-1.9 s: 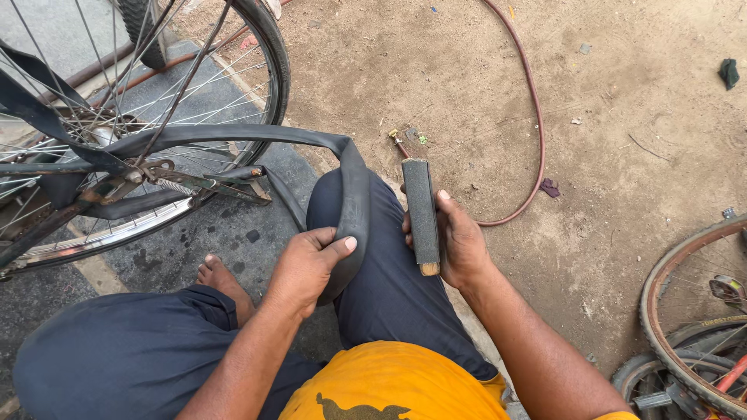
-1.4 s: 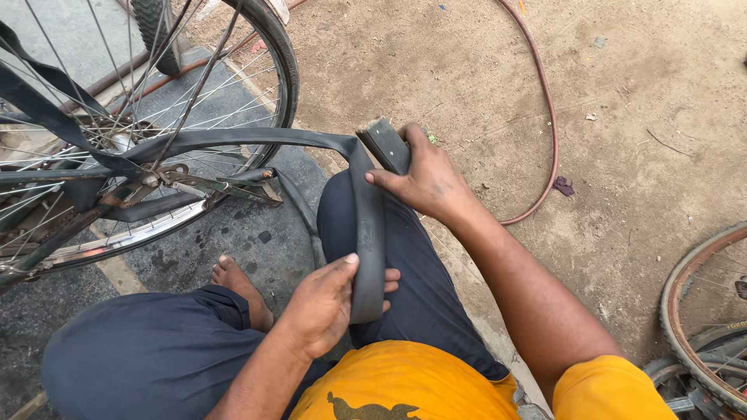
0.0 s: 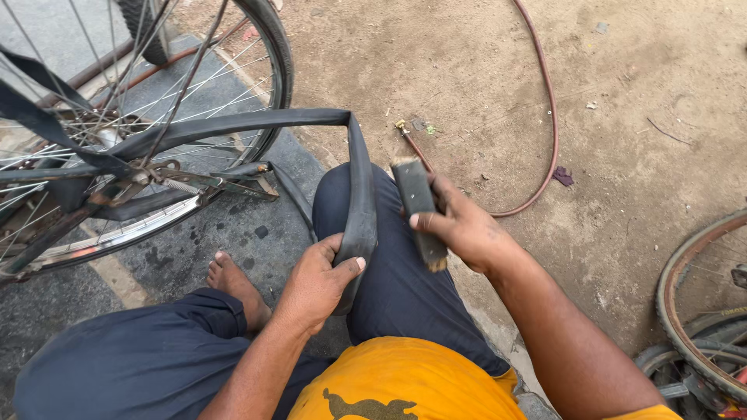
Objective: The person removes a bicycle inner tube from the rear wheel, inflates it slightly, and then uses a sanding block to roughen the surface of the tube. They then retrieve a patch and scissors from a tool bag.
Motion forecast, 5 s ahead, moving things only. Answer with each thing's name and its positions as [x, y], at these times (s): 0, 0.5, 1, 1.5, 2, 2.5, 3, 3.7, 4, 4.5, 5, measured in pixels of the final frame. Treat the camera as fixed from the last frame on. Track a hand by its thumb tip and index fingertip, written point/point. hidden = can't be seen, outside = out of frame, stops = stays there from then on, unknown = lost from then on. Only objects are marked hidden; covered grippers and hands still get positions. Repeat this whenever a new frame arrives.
black rubber inner tube: [360, 161] [362, 157] [359, 159] [355, 164] [353, 156] stops
wooden sanding block: [419, 212] [384, 219] [383, 195] [386, 181] [399, 158] [402, 159] [401, 178] [370, 212] [383, 247] [373, 269] [369, 263]
left hand: [364, 261]/[369, 245] [366, 245]/[362, 229] [363, 243]/[360, 222] [361, 243]/[364, 222] [358, 242]/[360, 225] [356, 241]/[357, 221] [359, 241]/[361, 221] [355, 243]/[360, 220] stops
right hand: [408, 218]/[417, 170] [380, 208]/[401, 158] [383, 190]/[400, 146] [386, 165]/[408, 125] [392, 148]/[420, 109] [399, 146]/[433, 107] [390, 164]/[421, 116] [368, 213]/[382, 166] [370, 225]/[389, 163] [362, 251]/[373, 192] [364, 241]/[376, 182]

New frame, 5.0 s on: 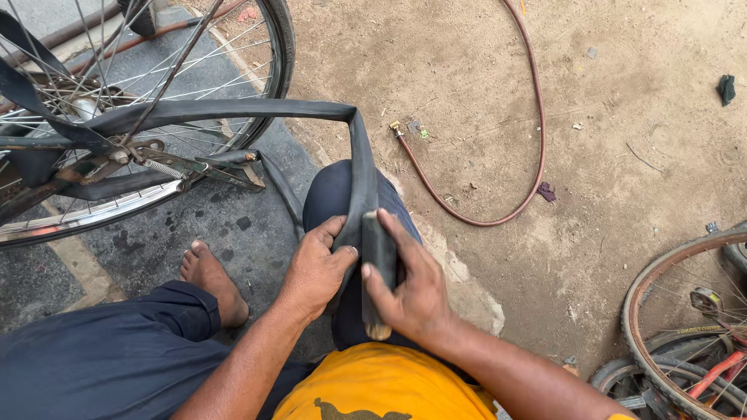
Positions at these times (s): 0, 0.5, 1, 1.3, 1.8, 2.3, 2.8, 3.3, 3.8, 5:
wooden sanding block: [377, 273] [378, 250] [378, 231] [399, 227] [383, 252] [382, 259] [377, 264] [377, 265] [378, 251] [410, 165]
right hand: [373, 250]/[391, 191] [375, 246]/[391, 194] [374, 231]/[392, 182] [391, 205]/[420, 149] [377, 228]/[399, 170] [380, 229]/[406, 176] [377, 233]/[402, 181] [378, 247]/[397, 194] [375, 241]/[392, 191] [414, 153]/[442, 120]

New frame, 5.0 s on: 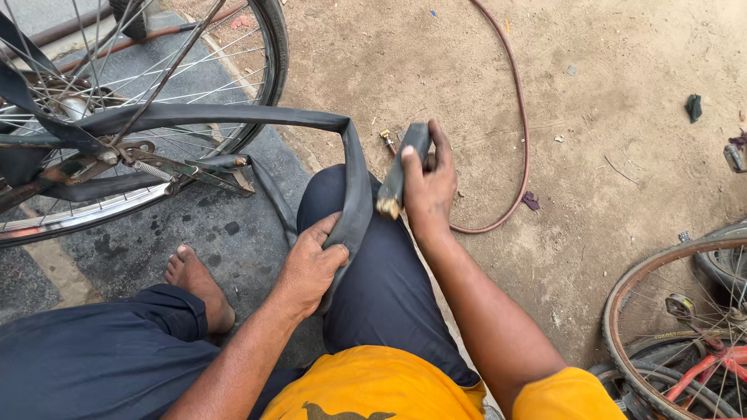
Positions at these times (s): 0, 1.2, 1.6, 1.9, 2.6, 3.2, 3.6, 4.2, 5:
wooden sanding block: [403, 169] [371, 260] [379, 275] [397, 168] [371, 280] [372, 210] [371, 255] [379, 190] [373, 266]
left hand: [345, 253]/[354, 218] [356, 254]/[361, 234] [354, 253]/[357, 231] [353, 255]/[356, 230] [356, 250]/[358, 225] [355, 258]/[360, 227] [356, 258]/[361, 227] [353, 260]/[358, 222] [354, 261]/[360, 217]
right hand: [407, 158]/[434, 126] [367, 253]/[383, 201] [369, 250]/[391, 190] [399, 159]/[424, 129] [370, 256]/[389, 201] [378, 203]/[394, 163] [369, 250]/[387, 199] [384, 177]/[404, 141] [370, 252]/[386, 198]

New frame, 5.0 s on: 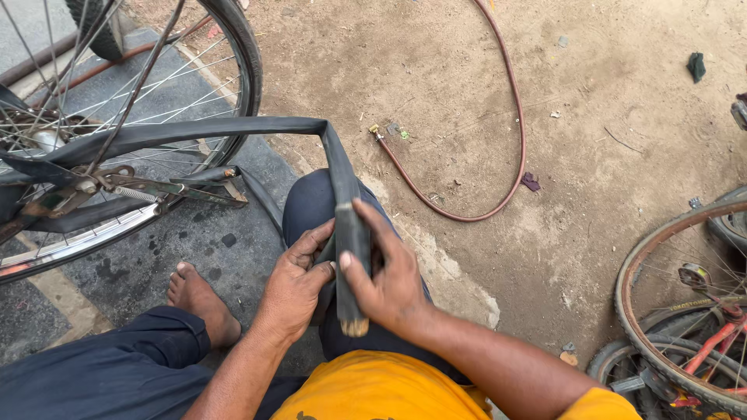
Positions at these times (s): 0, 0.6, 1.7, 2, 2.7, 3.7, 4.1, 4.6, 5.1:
wooden sanding block: [353, 268] [352, 200] [374, 168] [348, 211] [378, 194] [362, 233] [379, 157] [376, 169] [379, 163]
left hand: [337, 264]/[340, 219] [335, 270]/[336, 220] [329, 275]/[337, 219] [329, 274]/[336, 218] [327, 272]/[336, 219] [323, 269]/[333, 219] [326, 269]/[332, 224] [332, 264]/[337, 234] [331, 265]/[335, 231]
right hand: [348, 254]/[361, 199] [353, 181]/[370, 140] [372, 154]/[397, 122] [355, 206]/[369, 165] [380, 173]/[404, 134] [360, 205]/[383, 158] [381, 144]/[407, 116] [380, 155]/[405, 127] [375, 148]/[401, 113]

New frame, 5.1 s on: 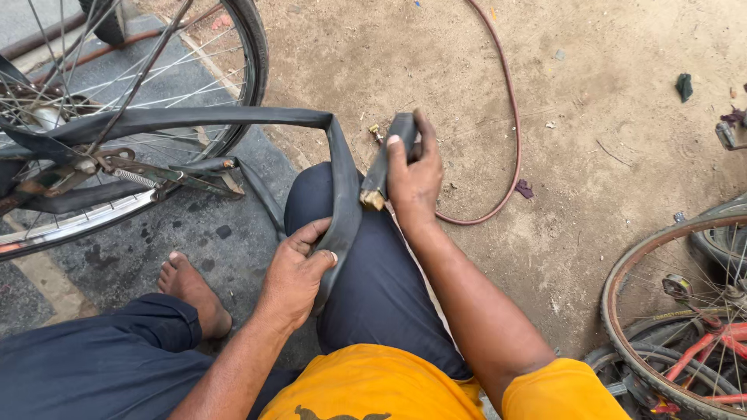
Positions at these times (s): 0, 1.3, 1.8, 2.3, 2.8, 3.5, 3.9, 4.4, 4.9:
wooden sanding block: [389, 160] [359, 203] [358, 201] [362, 189] [364, 181] [377, 242] [387, 177] [387, 179] [384, 187]
right hand: [385, 145]/[412, 111] [360, 193]/[375, 153] [363, 186]/[379, 148] [368, 172]/[387, 138] [372, 159]/[393, 126] [367, 212]/[391, 159] [392, 164]/[419, 131] [391, 161]/[416, 126] [388, 167]/[411, 131]

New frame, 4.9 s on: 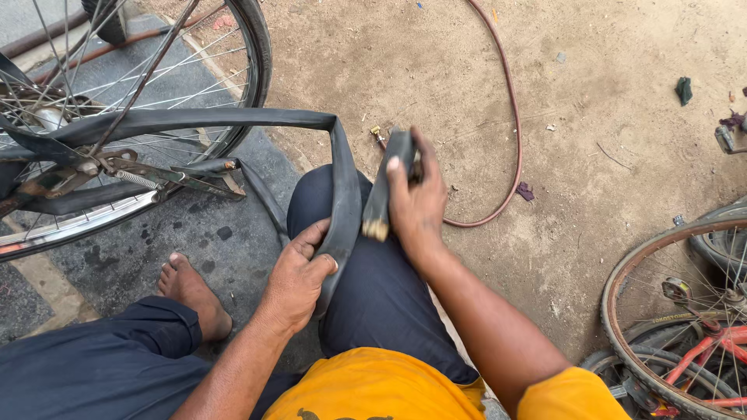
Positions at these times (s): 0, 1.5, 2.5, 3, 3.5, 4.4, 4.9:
black rubber inner tube: [343, 163] [344, 155] stops
wooden sanding block: [388, 184] [369, 241] [373, 268] [366, 280] [369, 283] [396, 215] [390, 224]
left hand: [335, 261]/[345, 221] [338, 259]/[343, 207] [345, 254]/[349, 226] [345, 252]/[350, 236] [343, 252]/[343, 232] [345, 255]/[352, 233] [346, 257]/[353, 228]
right hand: [393, 164]/[416, 128] [366, 212]/[384, 160] [374, 242]/[390, 190] [359, 260]/[371, 205] [369, 253]/[383, 200] [393, 189]/[419, 142] [385, 200]/[408, 150]

